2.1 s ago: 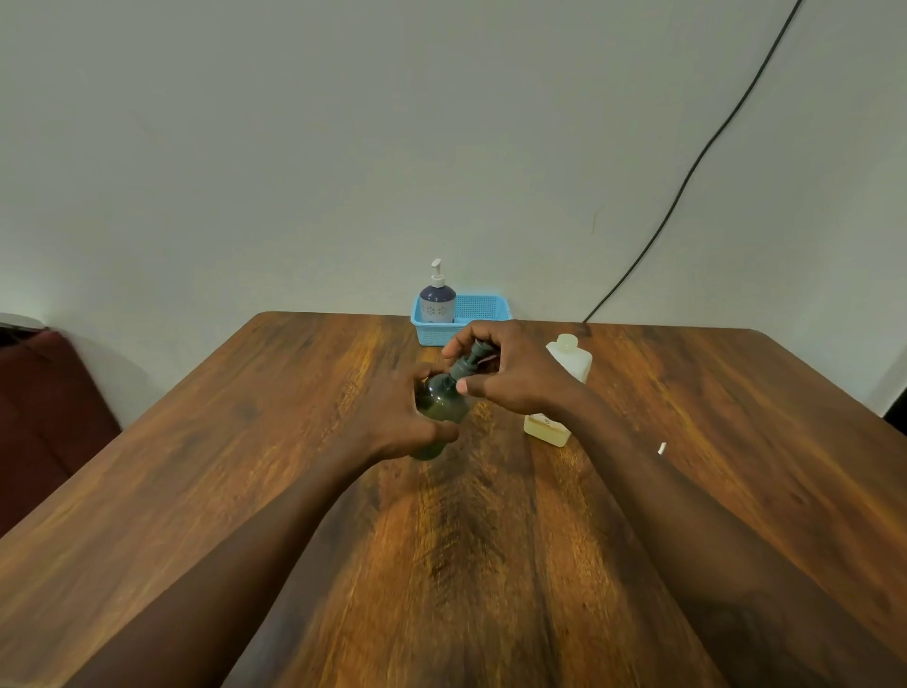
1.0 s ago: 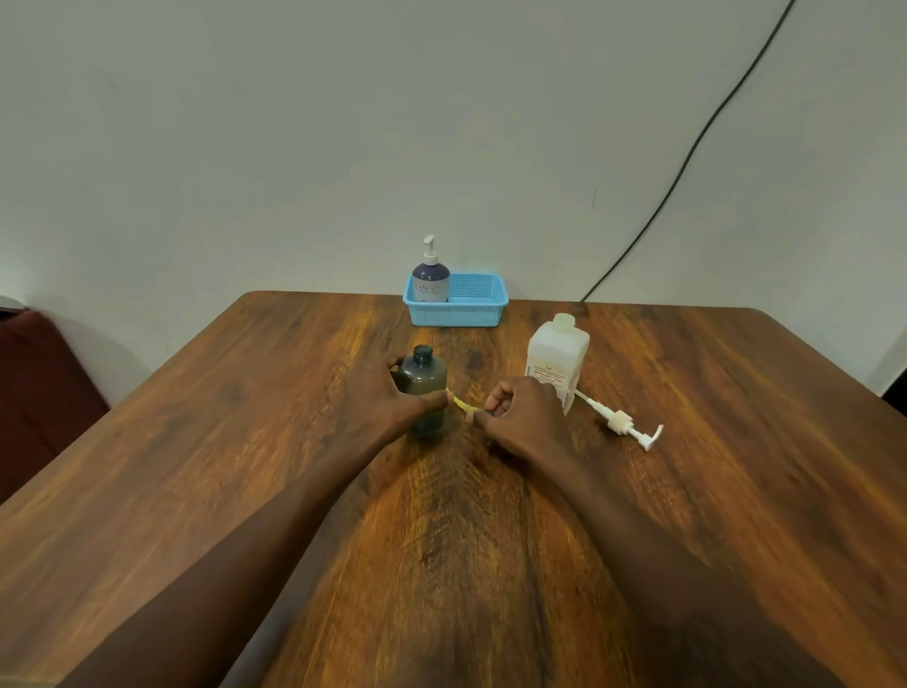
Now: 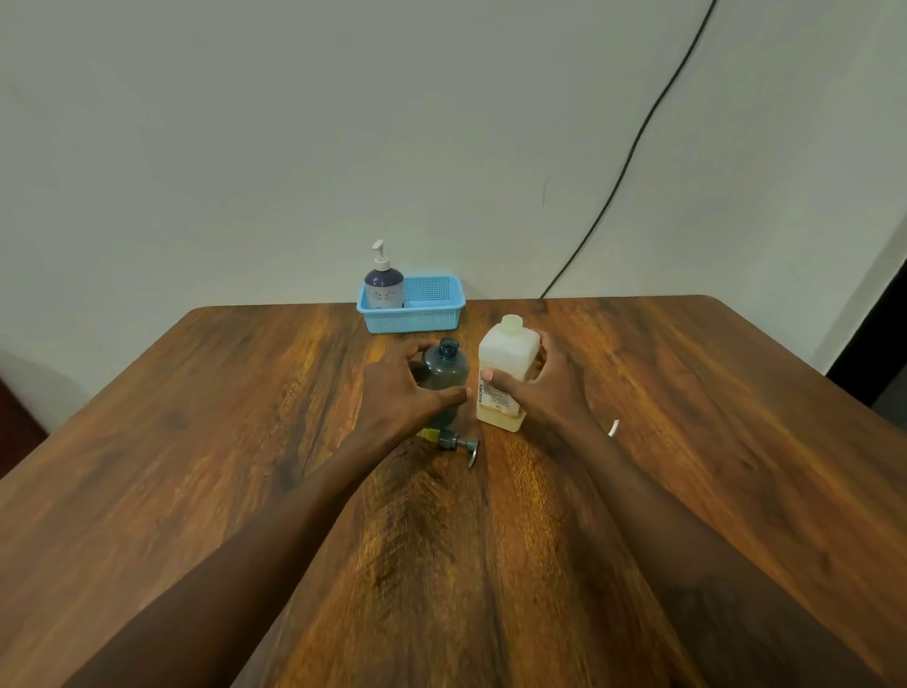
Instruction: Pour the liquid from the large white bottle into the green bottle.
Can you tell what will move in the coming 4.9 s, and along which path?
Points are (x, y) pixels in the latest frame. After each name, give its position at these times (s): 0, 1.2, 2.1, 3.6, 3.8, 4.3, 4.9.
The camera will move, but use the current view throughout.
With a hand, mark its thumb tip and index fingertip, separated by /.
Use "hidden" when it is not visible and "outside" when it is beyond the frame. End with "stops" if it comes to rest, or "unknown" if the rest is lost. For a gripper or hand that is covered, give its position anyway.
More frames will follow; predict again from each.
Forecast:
green bottle: (444, 380) (428, 380) (425, 382) (419, 386) stops
large white bottle: (507, 373) (493, 324) (494, 318) (494, 313) stops
left hand: (470, 389)/(436, 344) (457, 381)/(421, 329) (456, 384)/(415, 330) (449, 393)/(415, 342) stops
right hand: (486, 373)/(528, 330) (499, 350)/(492, 287) (494, 349)/(482, 287) (500, 338)/(480, 279) (503, 337)/(480, 278) (499, 336)/(478, 279) (496, 335)/(474, 280)

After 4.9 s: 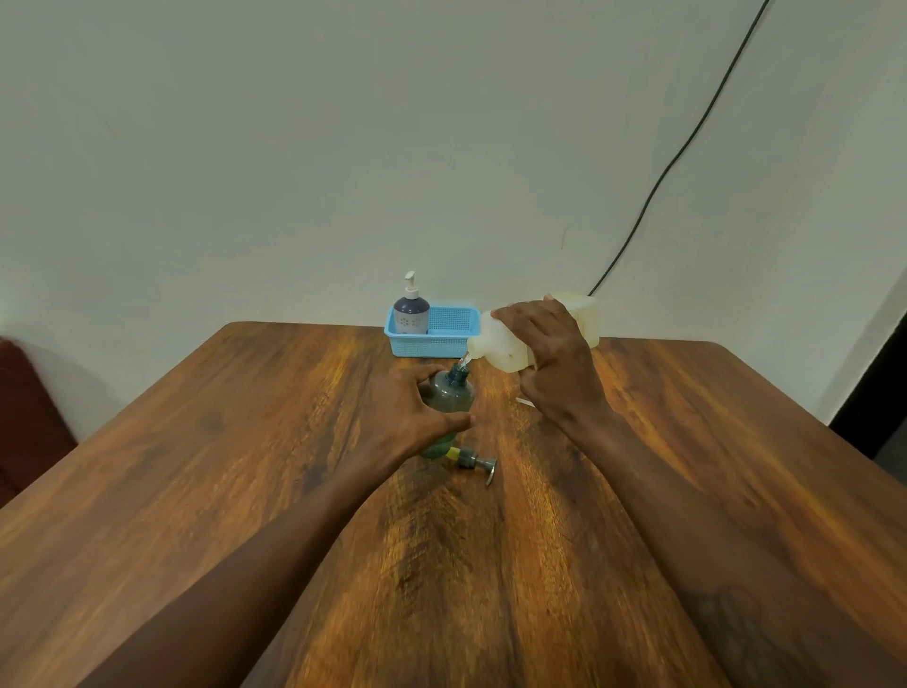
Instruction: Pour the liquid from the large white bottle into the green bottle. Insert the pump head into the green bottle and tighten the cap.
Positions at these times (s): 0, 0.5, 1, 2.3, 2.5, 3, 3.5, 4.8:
green bottle: (446, 407) (446, 409) (444, 413) (445, 417) (445, 418) (446, 420) (446, 420) (432, 438)
large white bottle: (531, 333) (531, 332) (532, 333) (526, 332) (526, 332) (524, 332) (519, 331) (515, 403)
left hand: (473, 413)/(444, 366) (472, 414)/(443, 366) (471, 418)/(442, 369) (472, 422)/(441, 374) (472, 425)/(441, 376) (472, 427)/(443, 378) (473, 426)/(445, 379) (457, 444)/(434, 398)
right hand: (520, 362)/(504, 312) (521, 364)/(502, 312) (519, 364)/(503, 315) (511, 367)/(493, 321) (512, 366)/(490, 322) (514, 366)/(486, 326) (510, 365)/(479, 330) (478, 411)/(489, 365)

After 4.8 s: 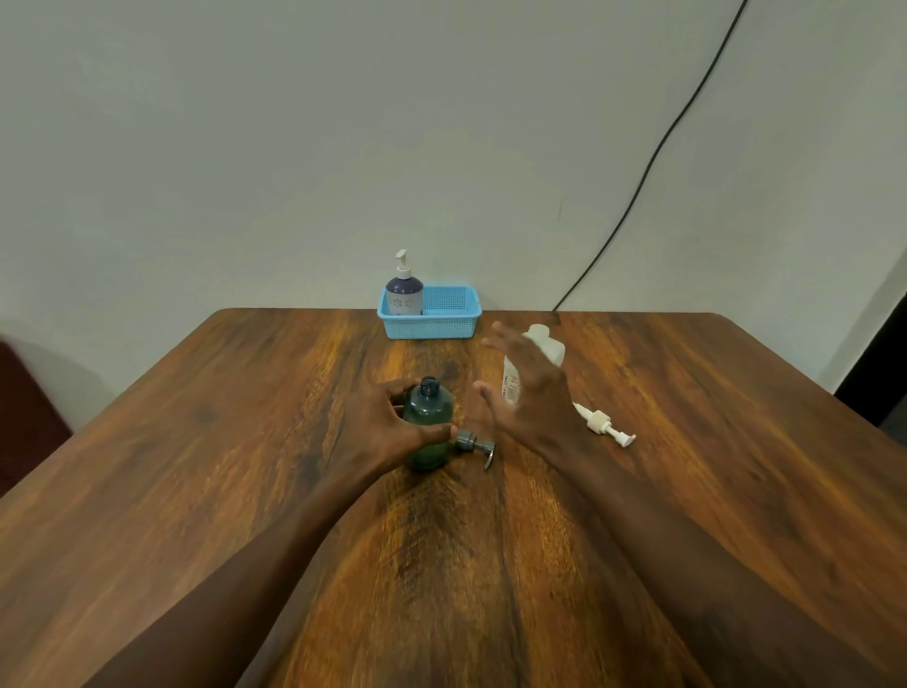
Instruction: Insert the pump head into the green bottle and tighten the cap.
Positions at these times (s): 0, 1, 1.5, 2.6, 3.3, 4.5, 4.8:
green bottle: (428, 423) (403, 416) (388, 413) (431, 401) (433, 386) (446, 348) (444, 333)
dark pump head with yellow tube: (468, 443) (484, 346) (478, 353) (443, 327) (447, 308) (455, 272) (457, 260)
left hand: (454, 428)/(429, 381) (429, 417)/(396, 373) (413, 411)/(383, 373) (461, 399)/(429, 346) (464, 379)/(425, 325) (481, 342)/(450, 303) (480, 327)/(448, 293)
right hand: (474, 393)/(485, 345) (473, 343)/(481, 336) (466, 351)/(473, 347) (410, 347)/(451, 336) (406, 307)/(438, 278) (430, 306)/(463, 259) (431, 279)/(463, 260)

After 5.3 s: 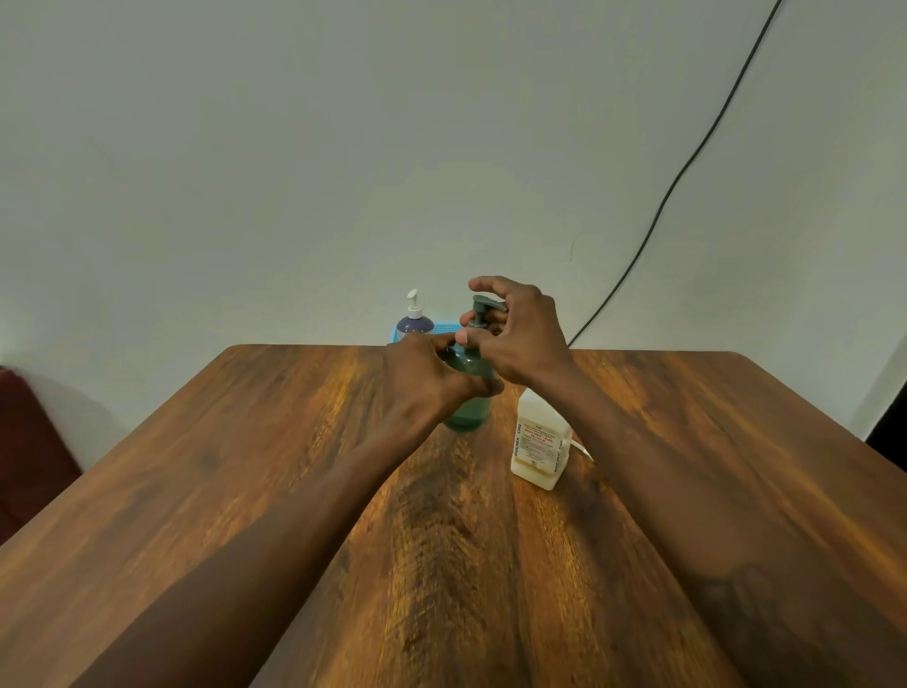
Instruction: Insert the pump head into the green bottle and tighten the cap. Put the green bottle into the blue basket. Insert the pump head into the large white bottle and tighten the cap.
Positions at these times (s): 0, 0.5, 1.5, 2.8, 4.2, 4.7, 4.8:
green bottle: (468, 386) (471, 356) (471, 330) (468, 337) stops
dark pump head with yellow tube: (482, 315) (475, 277) (473, 299) (466, 309) stops
large white bottle: (543, 436) (543, 436) (543, 436) (552, 429) (496, 389) (474, 324) (478, 310)
white pump head: (582, 451) (582, 451) (582, 451) (582, 451) (560, 411) (564, 100) (564, 42)
left hand: (497, 376)/(463, 336) (482, 331)/(464, 319) (491, 328)/(468, 318) (577, 422)/(535, 365) (515, 384)/(487, 342) (501, 294)/(465, 258) (506, 276)/(469, 243)
right hand: (459, 335)/(476, 282) (468, 286)/(493, 250) (469, 297)/(475, 293) (581, 390)/(576, 388) (562, 414)/(548, 405) (570, 115)/(559, 114) (574, 63)/(558, 66)

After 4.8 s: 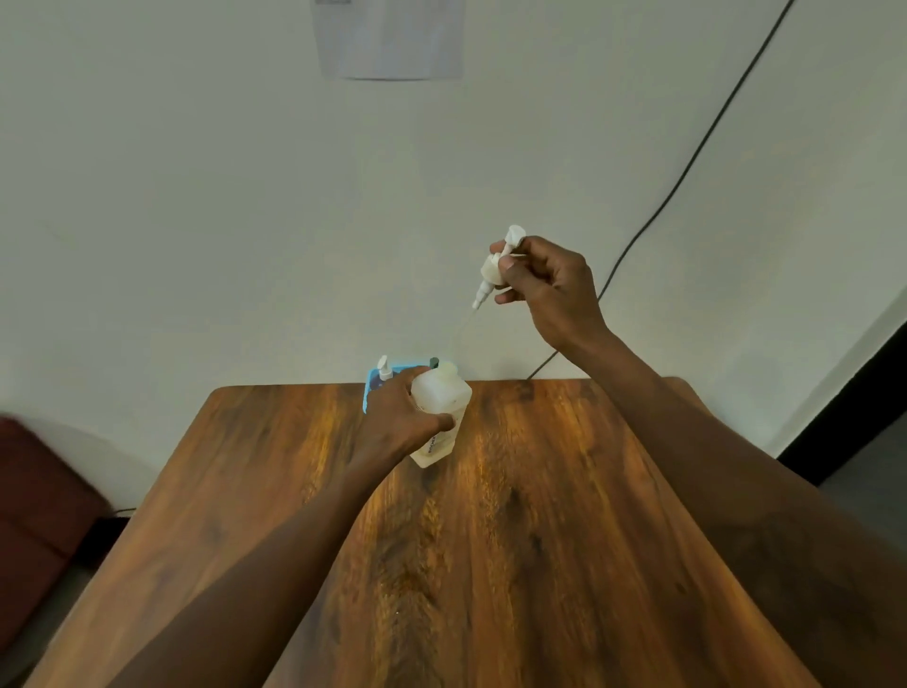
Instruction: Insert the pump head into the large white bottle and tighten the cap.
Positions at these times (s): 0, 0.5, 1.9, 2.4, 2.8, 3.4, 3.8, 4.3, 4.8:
large white bottle: (438, 413) (437, 394) (499, 346) (507, 340) (504, 327) (512, 342) (509, 326) (520, 328) (517, 317)
white pump head: (497, 268) (517, 222) (511, 249) (534, 243) (526, 231) (539, 249) (540, 234) (544, 229) (547, 231)
left hand: (457, 417)/(426, 369) (455, 386)/(424, 341) (508, 309)/(495, 271) (531, 306)/(507, 272) (532, 292)/(509, 253) (545, 300)/(522, 269) (545, 292)/(518, 249) (547, 287)/(526, 249) (548, 291)/(521, 242)
right hand: (511, 263)/(498, 255) (530, 212)/(516, 210) (516, 269)/(503, 239) (482, 256)/(528, 254) (520, 251)/(521, 223) (535, 264)/(530, 243) (513, 244)/(550, 266) (539, 243)/(543, 222) (543, 229)/(541, 213)

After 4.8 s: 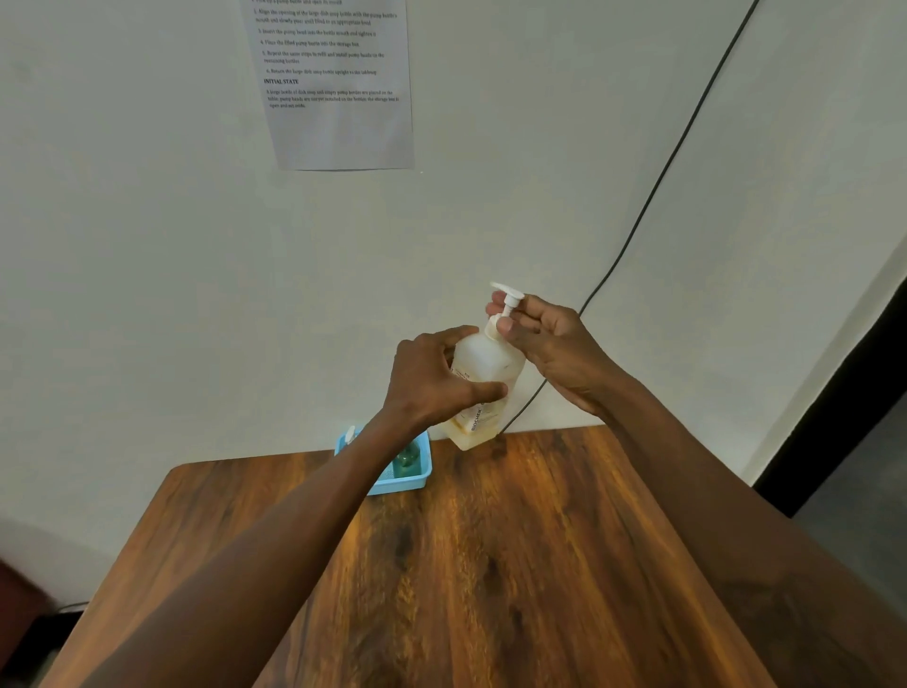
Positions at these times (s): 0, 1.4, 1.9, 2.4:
large white bottle: (482, 387) (539, 389) (543, 405) (536, 418)
white pump head: (500, 321) (554, 343) (548, 372) (539, 390)
left hand: (505, 381)/(477, 330) (557, 386)/(537, 350) (547, 391)/(533, 376) (538, 407)/(526, 393)
right hand: (495, 324)/(493, 304) (539, 353)/(558, 338) (536, 383)/(549, 372) (530, 398)/(542, 388)

